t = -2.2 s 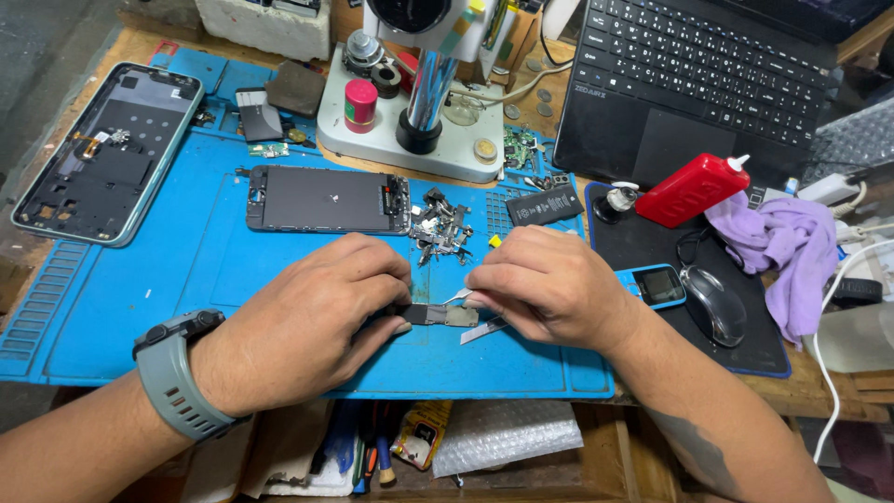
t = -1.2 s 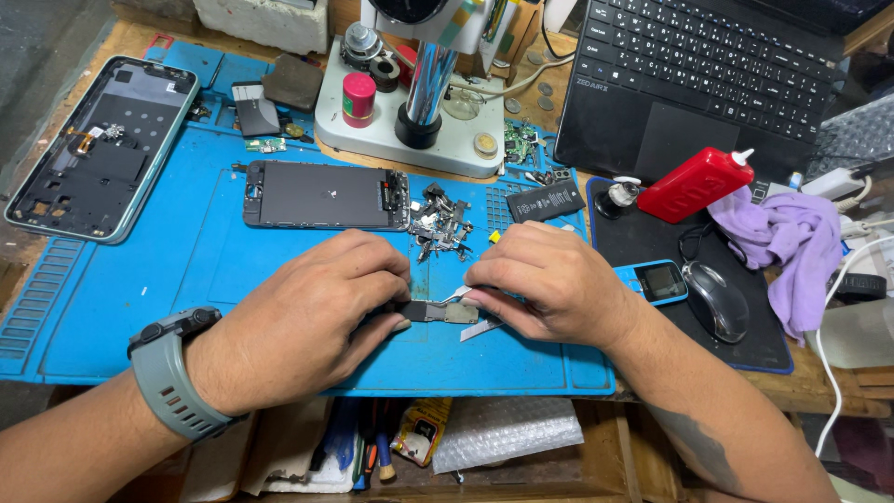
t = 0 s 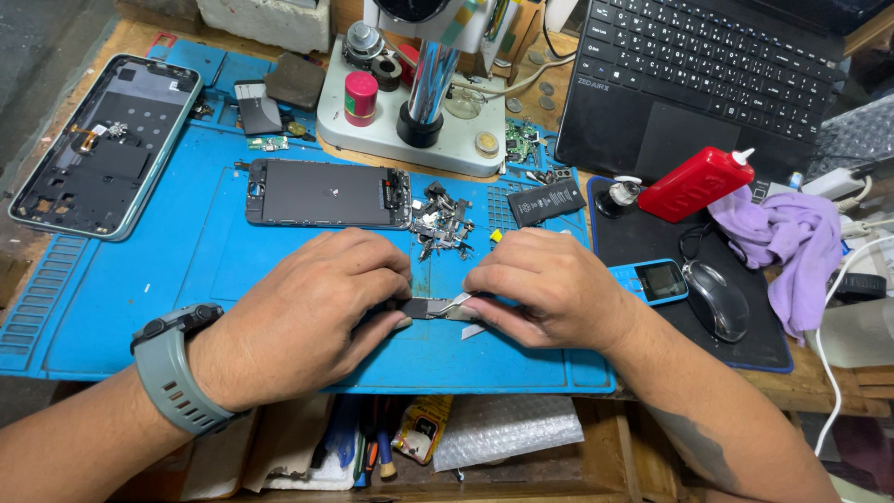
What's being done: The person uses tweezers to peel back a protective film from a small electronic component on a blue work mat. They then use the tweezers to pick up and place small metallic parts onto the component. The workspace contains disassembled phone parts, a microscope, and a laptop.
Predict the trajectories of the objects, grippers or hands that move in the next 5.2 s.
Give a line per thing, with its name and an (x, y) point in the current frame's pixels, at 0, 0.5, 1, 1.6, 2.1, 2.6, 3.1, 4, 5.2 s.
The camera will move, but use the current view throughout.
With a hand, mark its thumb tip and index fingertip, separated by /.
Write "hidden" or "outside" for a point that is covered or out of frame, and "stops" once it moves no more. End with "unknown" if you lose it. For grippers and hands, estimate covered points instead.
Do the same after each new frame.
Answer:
small phone logic board: (419, 307) (418, 306) (418, 313) (420, 307) (419, 306) (434, 331) (436, 343) (437, 358) (408, 333)
metal tweezers: (465, 298) (464, 295) (556, 281) (571, 268) stops
slim metal craft knife: (478, 328) (478, 328) (478, 328) (510, 323) (537, 284) (534, 333) hidden (483, 290) (433, 305)
left hand: (400, 328)/(400, 295) (400, 327)/(399, 298) (398, 332)/(395, 300) (399, 329)/(395, 296) (401, 325)/(396, 297) (407, 342)/(417, 310) (418, 336)/(427, 279) (464, 402)/(424, 303) (414, 408)/(396, 300)
right hand: (467, 309)/(474, 290) (465, 310)/(473, 290) (546, 291)/(551, 276) (514, 342)/(517, 321) (531, 303)/(541, 286) (496, 368)/(493, 314) (533, 349)/(551, 379) (494, 317)/(458, 293) (459, 332)/(442, 302)

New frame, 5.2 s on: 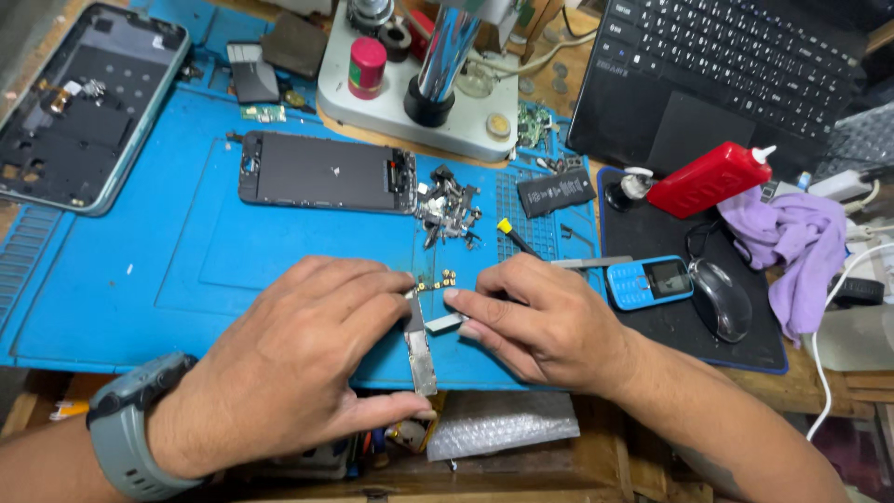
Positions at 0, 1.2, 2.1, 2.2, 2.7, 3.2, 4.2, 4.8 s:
slim metal craft knife: (458, 319) (457, 329) (460, 302) (460, 305) (461, 307) (461, 307) stops
left hand: (419, 412)/(405, 297) (421, 408)/(442, 367) (417, 449)/(435, 391) (415, 451)/(433, 392) (411, 455)/(432, 392) (410, 457)/(431, 393) (408, 449)/(430, 397) (401, 361)/(378, 320)
right hand: (467, 331)/(452, 299) (470, 338)/(468, 324) (458, 316)/(469, 302) (460, 317)/(471, 304) (460, 319)/(473, 308) (459, 320)/(472, 309) (467, 312)/(479, 301) (474, 314)/(467, 290)

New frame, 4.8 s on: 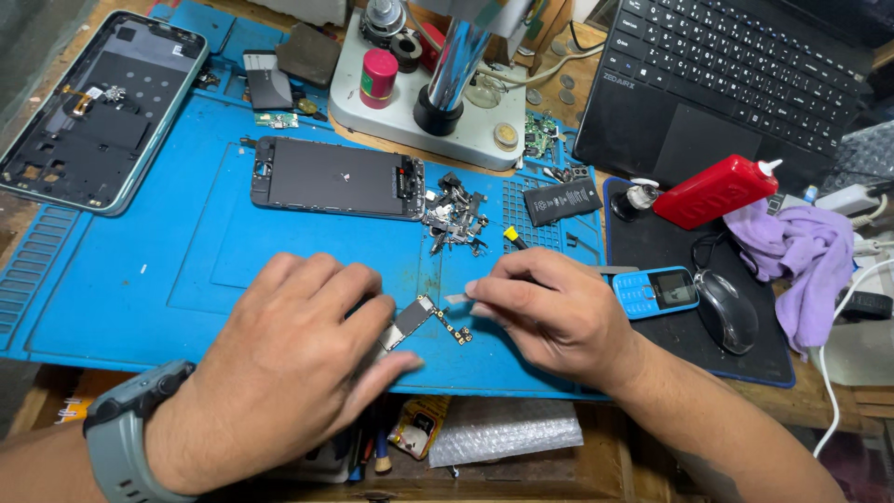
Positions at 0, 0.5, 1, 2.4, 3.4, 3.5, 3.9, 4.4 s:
small phone logic board: (408, 323) (410, 330) (410, 330) (408, 333) (407, 332) (407, 332) (422, 310) (422, 315)
slim metal craft knife: (468, 298) (457, 325) (454, 327) (452, 326) (451, 327) (451, 325) (469, 305) (459, 297)
left hand: (403, 359)/(380, 317) (391, 343)/(395, 315) (392, 342)/(394, 314) (391, 344)/(393, 319) (389, 344)/(394, 317) (390, 344)/(389, 318) (411, 337)/(398, 303) (404, 339)/(394, 317)
right hand: (478, 311)/(472, 287) (465, 339)/(462, 317) (462, 340)/(458, 322) (459, 339)/(458, 320) (460, 341)/(457, 322) (461, 340)/(459, 319) (472, 314)/(469, 292) (465, 307)/(466, 290)

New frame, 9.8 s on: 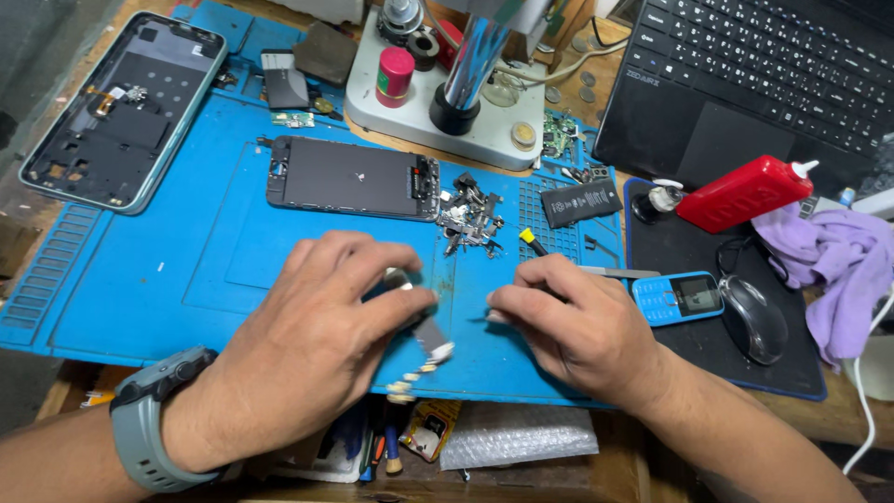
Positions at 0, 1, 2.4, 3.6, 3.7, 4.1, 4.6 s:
small phone logic board: (427, 333) (440, 318) stops
slim metal craft knife: (492, 319) (467, 332) stops
left hand: (404, 333)/(426, 294) (433, 407)/(420, 314) (429, 405)/(420, 319) stops
right hand: (502, 322)/(495, 300) (477, 345)/(477, 325) stops

